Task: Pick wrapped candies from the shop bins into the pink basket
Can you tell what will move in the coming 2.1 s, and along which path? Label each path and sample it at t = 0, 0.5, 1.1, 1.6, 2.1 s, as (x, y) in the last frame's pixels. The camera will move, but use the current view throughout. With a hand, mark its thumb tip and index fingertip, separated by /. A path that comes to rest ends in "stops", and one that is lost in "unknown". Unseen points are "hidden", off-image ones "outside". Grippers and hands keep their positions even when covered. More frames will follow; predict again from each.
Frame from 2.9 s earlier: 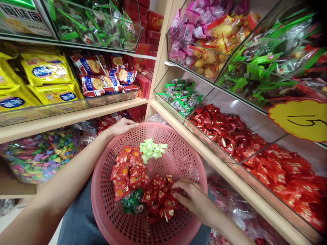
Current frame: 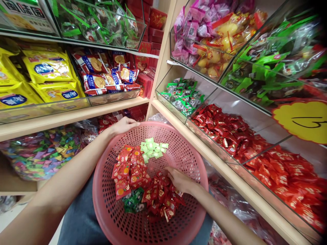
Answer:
right hand: (169, 175)/(163, 172) (174, 175)/(169, 175) (149, 193)/(151, 186) (149, 202)/(146, 193) (167, 177)/(169, 176)

